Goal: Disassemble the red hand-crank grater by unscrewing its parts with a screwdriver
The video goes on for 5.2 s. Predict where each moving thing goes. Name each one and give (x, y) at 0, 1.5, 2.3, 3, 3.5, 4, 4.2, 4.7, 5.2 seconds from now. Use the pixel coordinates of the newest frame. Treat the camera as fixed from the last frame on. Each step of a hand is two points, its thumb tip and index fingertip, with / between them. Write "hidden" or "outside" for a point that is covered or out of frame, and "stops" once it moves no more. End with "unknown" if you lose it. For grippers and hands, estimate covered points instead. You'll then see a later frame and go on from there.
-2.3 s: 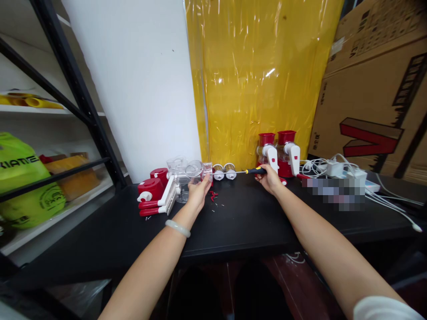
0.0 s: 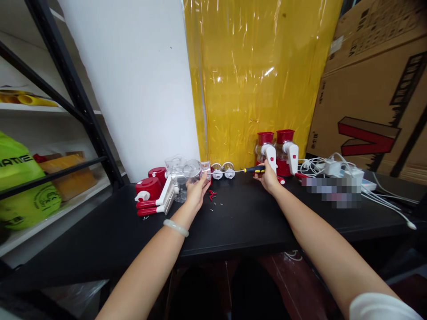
right hand: (261, 159)/(260, 166) (259, 166)/(259, 166) (258, 167)/(258, 166) (255, 163)/(257, 167) (260, 164)/(260, 166) (256, 162)/(258, 166) (258, 165)/(259, 165) (265, 157)/(260, 167) (260, 163)/(262, 166)

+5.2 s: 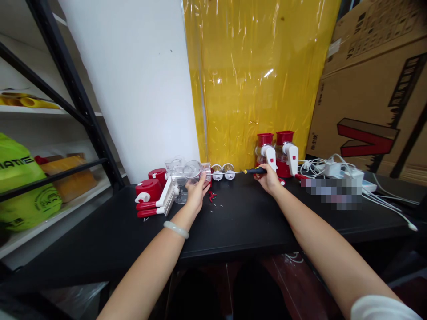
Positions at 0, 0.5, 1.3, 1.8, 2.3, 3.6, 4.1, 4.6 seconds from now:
left hand: (205, 172)/(196, 174) (203, 172)/(195, 175) (206, 174)/(197, 175) (211, 179)/(195, 178) stops

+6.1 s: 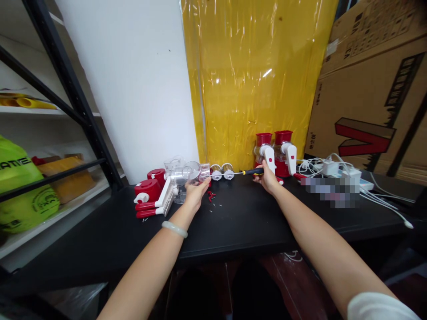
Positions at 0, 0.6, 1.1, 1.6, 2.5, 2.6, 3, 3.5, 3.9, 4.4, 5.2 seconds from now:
left hand: (209, 178)/(195, 177) (210, 178)/(197, 177) (210, 178)/(196, 177) (200, 171)/(191, 173) stops
right hand: (259, 160)/(259, 169) (261, 162)/(260, 167) (258, 165)/(260, 167) (254, 162)/(256, 168) (257, 159)/(258, 163) (256, 160)/(258, 161) (261, 157)/(256, 165) (258, 161)/(257, 161) (256, 163)/(258, 162) (255, 161)/(255, 166) (258, 166)/(259, 162)

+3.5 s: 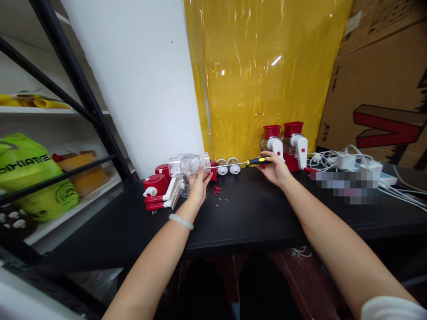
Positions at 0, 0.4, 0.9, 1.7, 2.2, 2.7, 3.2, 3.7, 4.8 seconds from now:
black and yellow screwdriver: (248, 163) (248, 163) (247, 164) (250, 164) (248, 165) (243, 172) (249, 170) (248, 171) (257, 156)
clear plastic grater housing: (189, 164) (188, 165) (188, 165) (190, 165) (189, 163) (189, 146) (204, 129) (196, 141) (230, 156)
left hand: (201, 166)/(195, 169) (201, 166)/(194, 168) (201, 165)/(194, 168) (202, 166)/(194, 167) (201, 165)/(193, 167) (204, 152)/(182, 149) (212, 147)/(192, 130) (205, 152)/(189, 147) (235, 168)/(218, 155)
right hand: (265, 155)/(264, 154) (262, 157)/(264, 155) (261, 155)/(261, 160) (265, 159)/(266, 156) (259, 162)/(258, 160) (250, 183)/(248, 177) (253, 181)/(249, 174) (252, 181)/(250, 176) (249, 161)/(246, 159)

